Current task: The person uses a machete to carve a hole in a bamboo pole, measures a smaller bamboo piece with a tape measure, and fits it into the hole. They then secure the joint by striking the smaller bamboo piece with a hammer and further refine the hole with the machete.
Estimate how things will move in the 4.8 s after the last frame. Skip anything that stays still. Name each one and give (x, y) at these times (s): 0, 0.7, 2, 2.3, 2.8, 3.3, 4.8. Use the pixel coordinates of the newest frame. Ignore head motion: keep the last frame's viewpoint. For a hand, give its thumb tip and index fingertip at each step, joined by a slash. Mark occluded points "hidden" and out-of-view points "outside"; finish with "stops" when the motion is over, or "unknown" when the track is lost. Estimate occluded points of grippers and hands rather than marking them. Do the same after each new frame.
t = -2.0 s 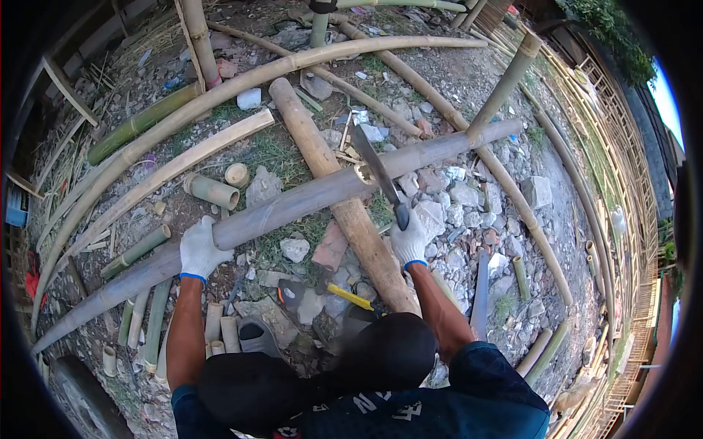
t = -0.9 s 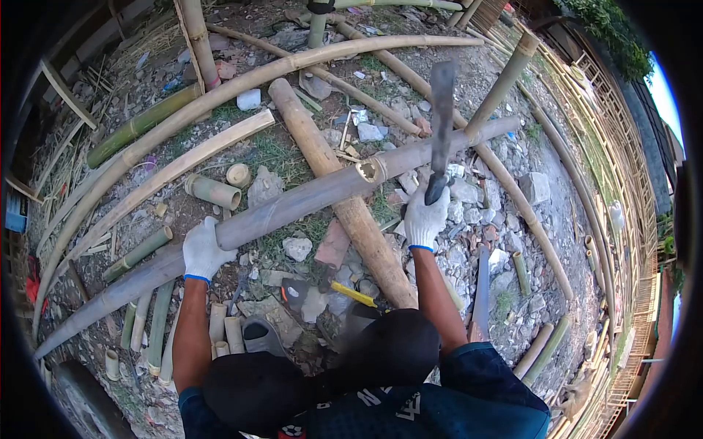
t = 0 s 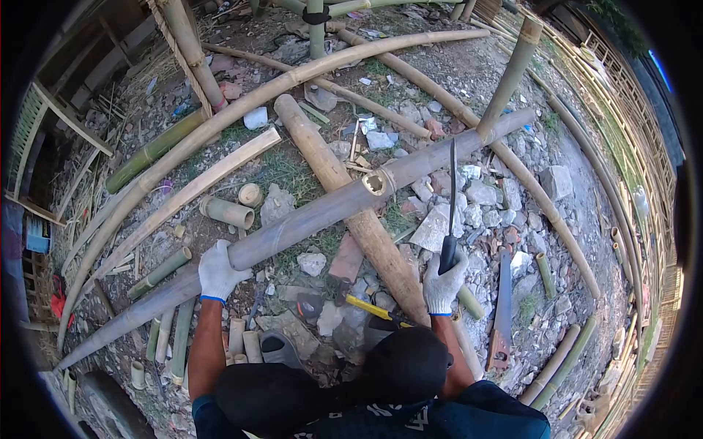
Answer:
machete: (453, 206) (382, 185) (409, 163) (391, 174) (380, 183) (463, 238) (455, 217)
right hand: (436, 252)/(453, 248) (404, 222)/(405, 217) (414, 213)/(414, 212) (405, 218)/(407, 215) (400, 224)/(402, 221) (444, 271)/(461, 260) (442, 257)/(447, 263)

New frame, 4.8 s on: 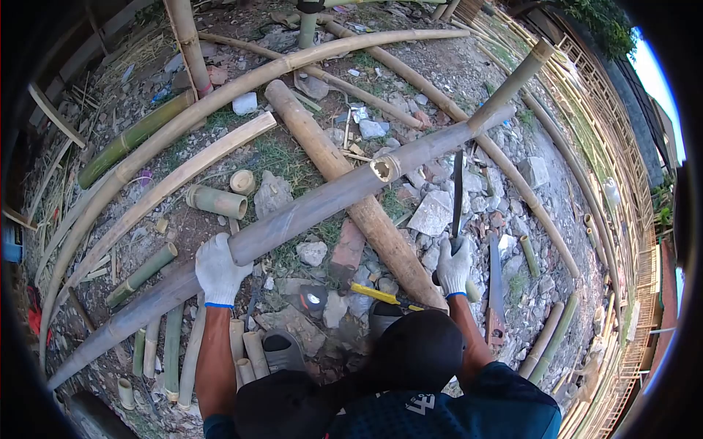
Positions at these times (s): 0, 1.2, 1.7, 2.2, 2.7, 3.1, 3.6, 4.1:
machete: (457, 200) (387, 138) (379, 164) (380, 174) (392, 168) (393, 164) (422, 112) (390, 157)
right hand: (447, 238)/(451, 243) (408, 195)/(405, 195) (397, 197)/(399, 197) (397, 202)/(398, 204) (415, 192)/(414, 184) (415, 189)/(418, 183) (428, 160)/(428, 169) (410, 183)/(412, 185)

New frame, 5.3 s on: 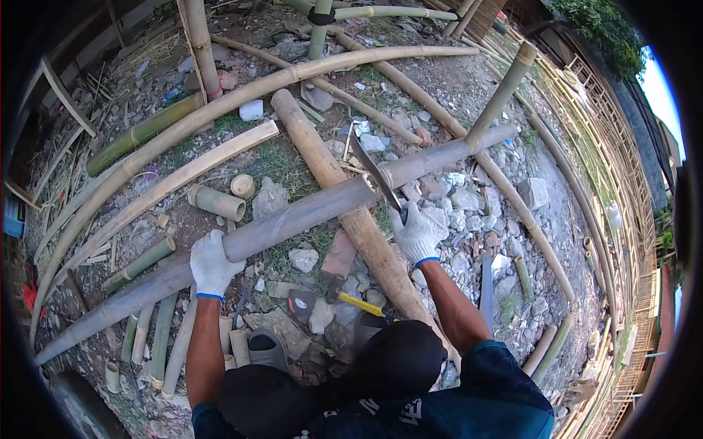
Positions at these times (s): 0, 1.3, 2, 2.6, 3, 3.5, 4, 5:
machete: (378, 179) (374, 187) (435, 238) (430, 235) (427, 233) stops
long grey bamboo pole with hole: (304, 214) (305, 215) (291, 219) (200, 263) (187, 255) (238, 233) (244, 228) (281, 208)
left hand: (240, 263)/(221, 241) (241, 261)/(222, 239) (240, 261)/(222, 239) (237, 260)/(221, 240) (233, 249)/(217, 228) (237, 251)/(218, 229) (237, 251)/(217, 229) (238, 251)/(215, 221)
right hand: (393, 213)/(401, 211) (384, 224)/(395, 216) (427, 269)/(437, 272) (268, 250)/(249, 219) (261, 241)/(243, 213) (262, 241)/(247, 209) (261, 240)/(248, 206) (267, 232)/(256, 205)

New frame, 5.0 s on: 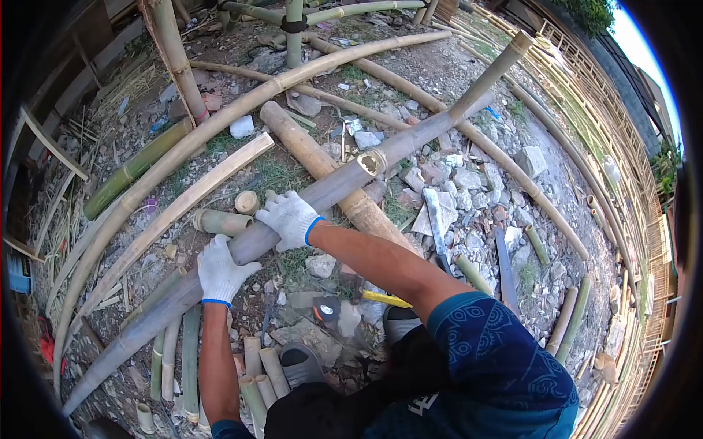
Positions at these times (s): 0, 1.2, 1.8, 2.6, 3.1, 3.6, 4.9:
long grey bamboo pole with hole: (291, 216) (292, 215) (280, 224) (255, 252) (212, 285) (259, 251) (287, 218)
pale split bamboo slat: (170, 214) (170, 214) (170, 214) (161, 228) (148, 253) (162, 263) (169, 266)
right hand: (281, 244)/(265, 218) (313, 286)/(296, 254) (324, 216)/(321, 191) (223, 187)/(214, 172) (230, 195)/(221, 177) (252, 211)/(238, 196) (408, 264)/(403, 264)

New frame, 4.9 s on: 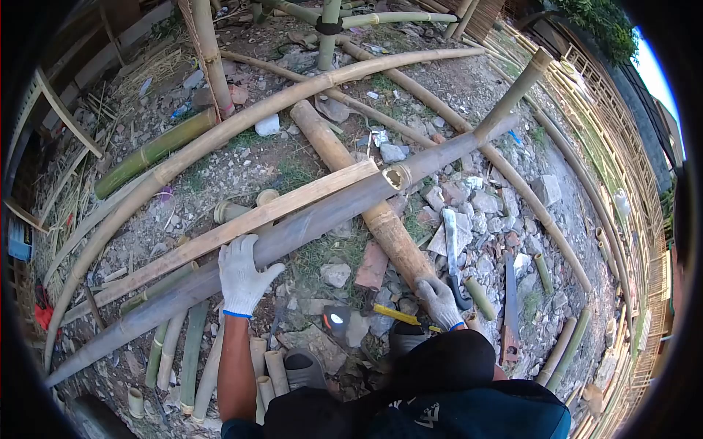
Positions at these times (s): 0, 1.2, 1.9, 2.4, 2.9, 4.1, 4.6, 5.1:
long grey bamboo pole with hole: (308, 225) (249, 254) stops
orange and black tape measure: (335, 319) (335, 319) (333, 321) (327, 304) (320, 336) (281, 324) (282, 312) (344, 300)
short pale green bamboo tube: (253, 408) (253, 408) (253, 408) (253, 410) (249, 408) (193, 346) (237, 304) (164, 331)
left hand: (280, 267)/(256, 237) (233, 387)/(214, 378) (246, 407)/(243, 405) (285, 421)/(242, 411) (264, 424)/(230, 414) (226, 367)/(220, 344) (265, 319)/(259, 308) (167, 333)/(164, 315)
right hand: (423, 283)/(417, 282) (347, 287)/(343, 275) (336, 332)/(318, 316) (325, 309)/(308, 296) (306, 333)/(304, 337) (274, 337)/(261, 317) (277, 331)/(258, 294) (332, 306)/(333, 307)

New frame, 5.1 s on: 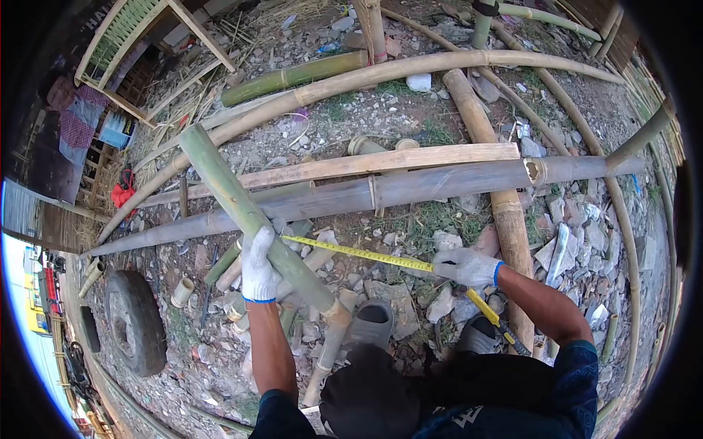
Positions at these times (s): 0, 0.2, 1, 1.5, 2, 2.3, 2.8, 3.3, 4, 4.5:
orange and black tape measure: (448, 269) (422, 275) (426, 263) (426, 265) (425, 266) (424, 265) (438, 260) (442, 260) (445, 303) (448, 278)
short pale green bamboo tube: (261, 228) (270, 225) (284, 256) (286, 257) (289, 261) (289, 259) (285, 259) (259, 327) stops
short bamboo tube: (327, 357) (327, 357) (327, 357) (327, 357) (327, 357) (327, 357) (327, 357) (334, 318) (310, 281) (339, 289)
left hand: (266, 229)/(269, 213) (286, 240)/(290, 223) (215, 253)/(238, 224) (216, 254)/(246, 227) (220, 255)/(252, 232) (221, 256)/(252, 228) (287, 292)/(268, 277) (338, 344)/(319, 329) (270, 263)/(296, 251) (325, 291)/(338, 275)
right hand: (437, 270)/(436, 271) (406, 271)/(405, 280) (416, 267)/(413, 265) (414, 267)/(414, 267) (413, 269)/(413, 268) (414, 268)/(414, 268) (428, 260)/(428, 262) (432, 257)/(434, 261) (431, 300)/(433, 308) (435, 273)/(438, 278)

